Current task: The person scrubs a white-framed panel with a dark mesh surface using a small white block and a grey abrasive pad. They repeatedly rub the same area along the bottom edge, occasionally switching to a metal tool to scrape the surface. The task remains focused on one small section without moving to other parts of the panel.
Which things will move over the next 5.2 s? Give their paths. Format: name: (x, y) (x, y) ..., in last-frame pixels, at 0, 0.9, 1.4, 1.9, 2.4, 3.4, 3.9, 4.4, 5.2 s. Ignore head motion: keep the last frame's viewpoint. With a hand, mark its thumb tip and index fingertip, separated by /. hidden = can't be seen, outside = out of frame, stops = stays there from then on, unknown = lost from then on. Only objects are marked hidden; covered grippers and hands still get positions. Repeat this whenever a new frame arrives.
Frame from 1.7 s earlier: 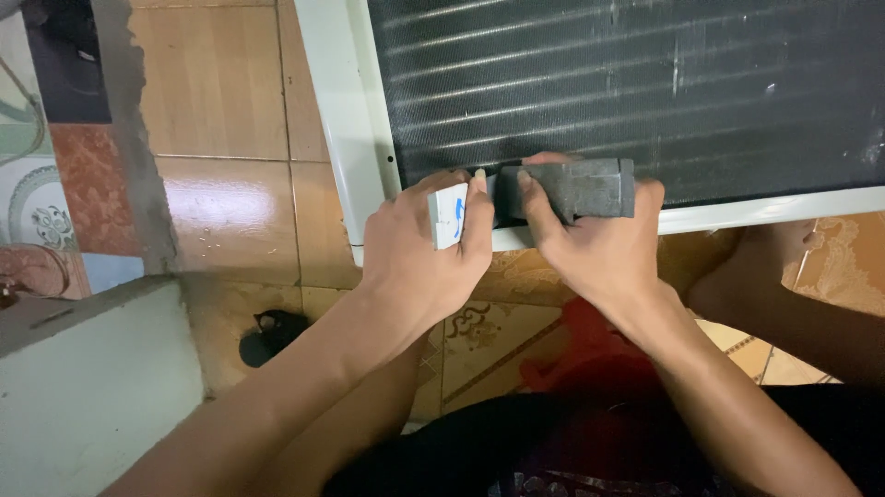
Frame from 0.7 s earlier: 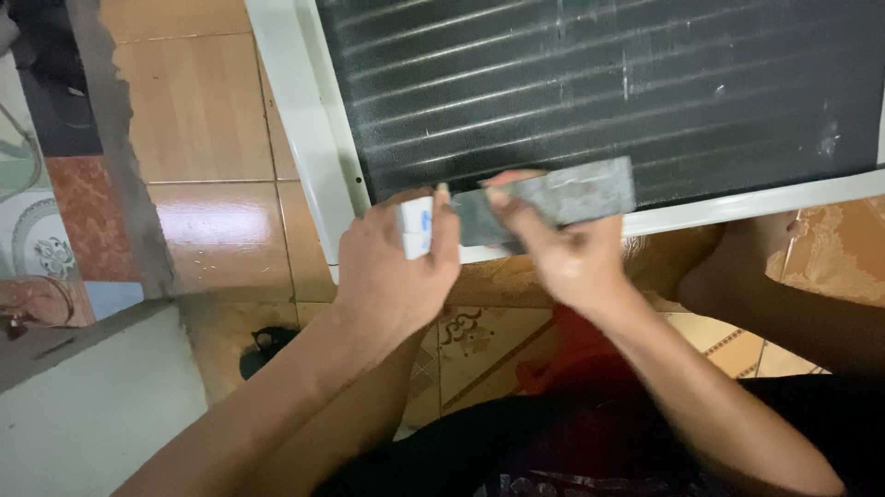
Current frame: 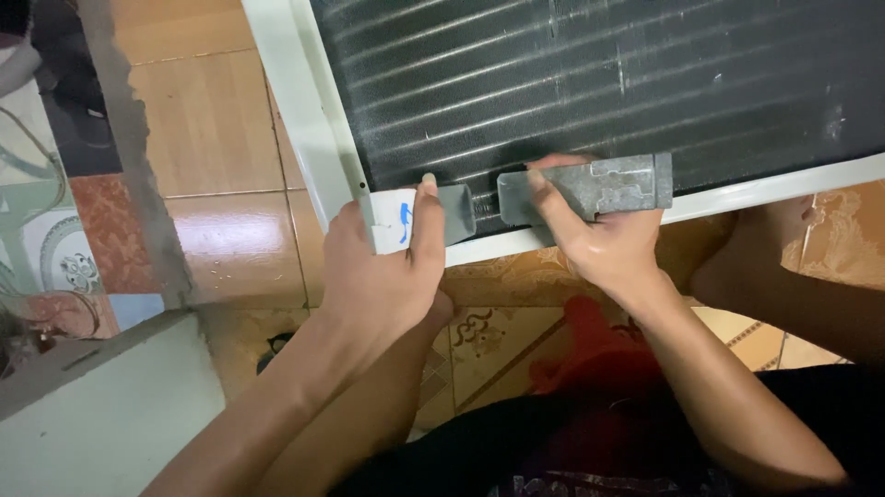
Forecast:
metal scraper with white and blue end: (412, 217) (429, 226) (423, 220) (424, 223) (434, 239) (441, 235) (447, 238) (449, 228) (445, 227)
grey flat metal scraper: (586, 189) (555, 193) (555, 193) (554, 192) (551, 194) (541, 198) (533, 191) (543, 195) (540, 203)
left hand: (429, 193)/(432, 244) (447, 195)/(443, 248) (443, 185)/(441, 250) (448, 203)/(447, 182) (459, 201)/(470, 209) (430, 210)/(461, 210) (441, 207)/(455, 227) (441, 201)/(467, 214) (434, 199)/(464, 215)
right hand: (538, 187)/(535, 185) (516, 190)/(509, 190) (519, 194)/(507, 195) (517, 191)/(506, 189) (510, 195)/(502, 182) (499, 197)/(498, 182) (496, 193)/(490, 182) (507, 194)/(501, 181) (500, 190)/(499, 174)

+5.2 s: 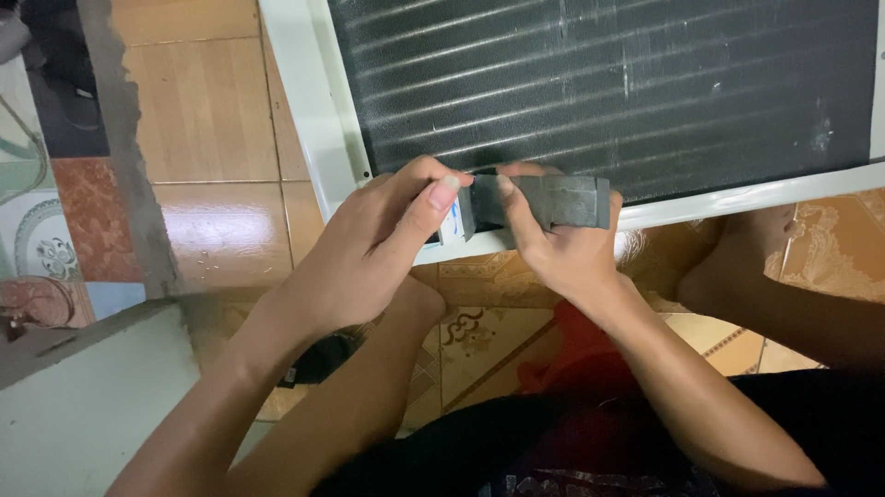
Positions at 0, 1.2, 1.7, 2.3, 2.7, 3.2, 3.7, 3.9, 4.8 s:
metal scraper with white and blue end: (454, 218) (455, 220) (455, 221) (460, 220) (462, 217) (467, 212) (436, 200) (437, 196) (446, 203)
grey flat metal scraper: (546, 200) (533, 189) (531, 186) (543, 183) (573, 185) (579, 179) (577, 181) (575, 182) (545, 174)
left hand: (445, 189)/(472, 207) (444, 194)/(469, 208) (445, 191)/(466, 212) (450, 191)/(477, 195) (447, 186)/(478, 191) (479, 251)/(489, 181) (464, 236)/(459, 174) (462, 231)/(459, 173) (471, 238)/(470, 180)
right hand: (506, 185)/(506, 169) (497, 176)/(495, 168) (499, 185)/(493, 177) (503, 185)/(492, 173) (532, 172)/(531, 156) (539, 169)/(534, 153) (534, 172)/(529, 156) (533, 173)/(528, 157) (510, 184)/(503, 175)

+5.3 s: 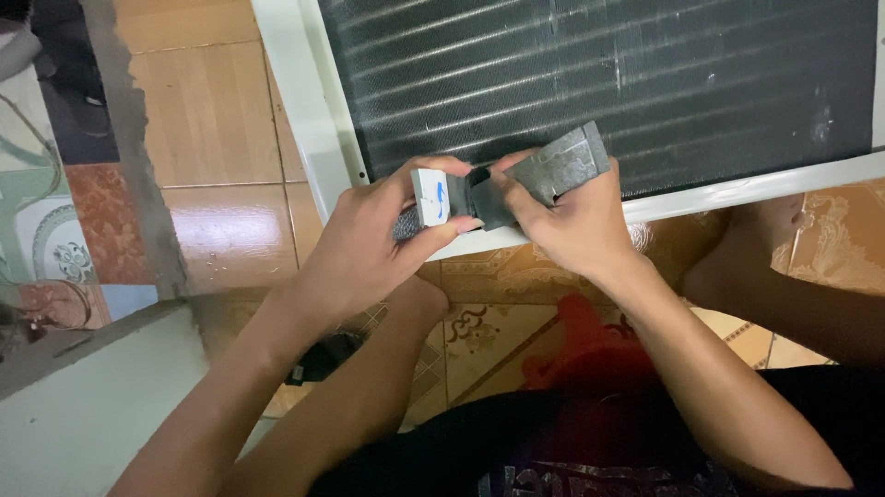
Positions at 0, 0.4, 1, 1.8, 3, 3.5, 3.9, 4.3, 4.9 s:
metal scraper with white and blue end: (438, 196) (439, 199) (438, 203) (433, 199) (436, 207) (418, 191) (406, 190) (404, 191) (399, 196)
grey flat metal scraper: (545, 171) (537, 163) (523, 174) (534, 183) (584, 171) (533, 168) (517, 171) (513, 176) (831, 21)
left hand: (465, 231)/(462, 174) (466, 231)/(464, 175) (463, 235)/(460, 175) (463, 231)/(457, 177) (465, 241)/(459, 182) (459, 226)/(442, 163) (446, 225)/(426, 164) (443, 226)/(423, 163) (439, 227)/(423, 167)
right hand: (507, 184)/(502, 173) (504, 178)/(494, 173) (494, 177)/(488, 166) (493, 180)/(485, 169) (536, 165)/(533, 153) (509, 190)/(500, 180) (497, 193)/(493, 186) (492, 194)/(488, 179) (788, 10)/outside

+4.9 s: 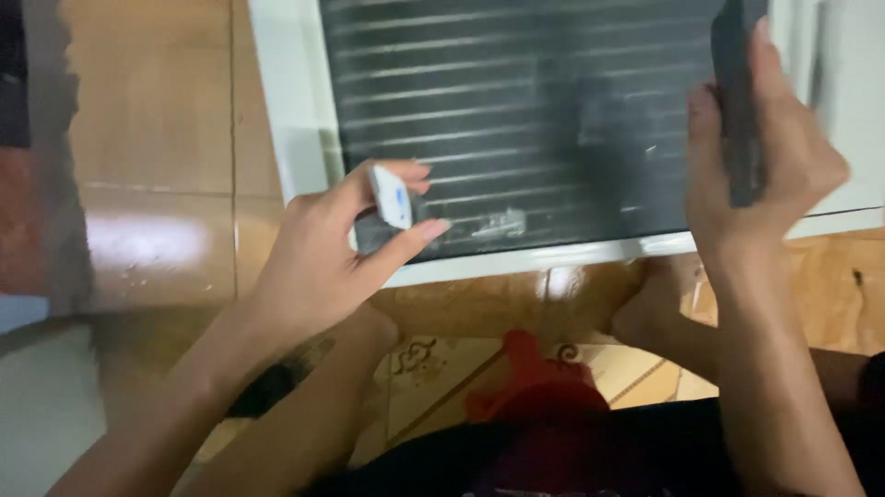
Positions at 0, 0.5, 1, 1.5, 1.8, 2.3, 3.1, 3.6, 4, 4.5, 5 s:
metal scraper with white and blue end: (397, 200) (391, 194) (384, 187) (385, 174) (387, 173) (378, 179) stops
grey flat metal scraper: (740, 99) (720, 94) stops
long metal tweezers: (819, 58) (819, 58) (778, 134) (740, 206) (577, 269) (510, 297) (494, 303) (482, 313) stops
left hand: (435, 232)/(421, 175) (431, 229)/(417, 174) (422, 223)/(408, 168) (424, 204)/(410, 154) (429, 206)/(414, 153) (421, 213)/(404, 158) (422, 213)/(407, 162) stops
right hand: (704, 89)/(752, 33) (830, 129)/(841, 121) unknown

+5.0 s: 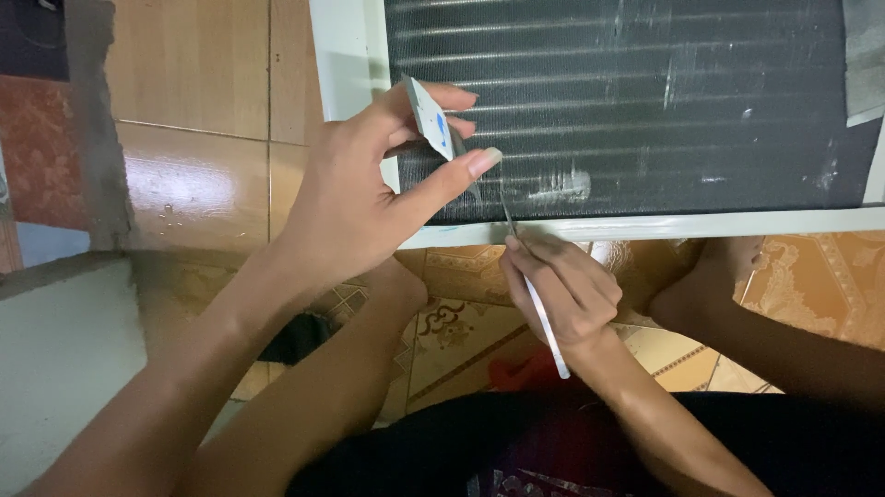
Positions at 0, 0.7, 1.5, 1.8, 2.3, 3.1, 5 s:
metal scraper with white and blue end: (436, 124) (433, 125) (427, 135) (427, 134) (430, 130) (427, 128) (482, 160)
left hand: (482, 173)/(467, 111) (479, 174)/(465, 110) (474, 180)/(449, 118) (474, 180)/(453, 120) (478, 179)/(463, 115) (475, 178)/(460, 115) (513, 208)/(514, 146)
right hand: (513, 238)/(518, 249) (514, 240)/(516, 250) (532, 233)/(543, 242) (522, 243)/(528, 249) (514, 240)/(526, 237) (546, 230)/(546, 240) (849, 77)/outside

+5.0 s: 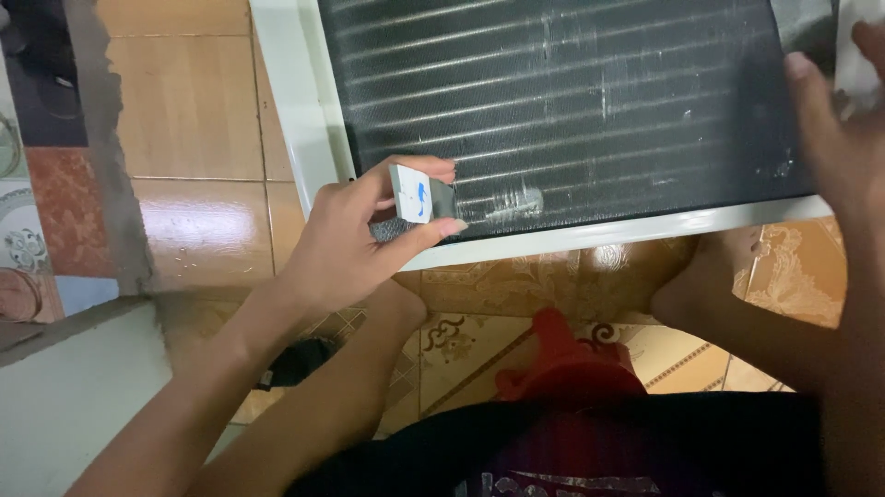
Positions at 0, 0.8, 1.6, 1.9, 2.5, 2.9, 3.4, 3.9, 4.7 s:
metal scraper with white and blue end: (420, 196) (423, 201) (423, 204) (432, 214) (425, 205) (432, 212) (433, 209) (431, 217) (425, 214)
grey flat metal scraper: (805, 39) (805, 39) (805, 39) (805, 39) (777, 24) (768, 28) (722, 86) (602, 191) (547, 276)
left hand: (452, 236)/(449, 180) (453, 240)/(450, 181) (454, 243)/(451, 185) (460, 250)/(460, 193) (456, 242)/(454, 184) (459, 247)/(459, 191) (460, 249)/(462, 194) (458, 257)/(464, 199) (453, 255)/(459, 194)
right hand: (804, 65)/(862, 31) (798, 87)/(840, 38) (778, 74)/(818, 55) (756, 59)/(820, 44) (769, 55)/(812, 40) (758, 57)/(798, 44) (719, 94)/(675, 115) (574, 205)/(573, 193) (562, 289)/(568, 251)

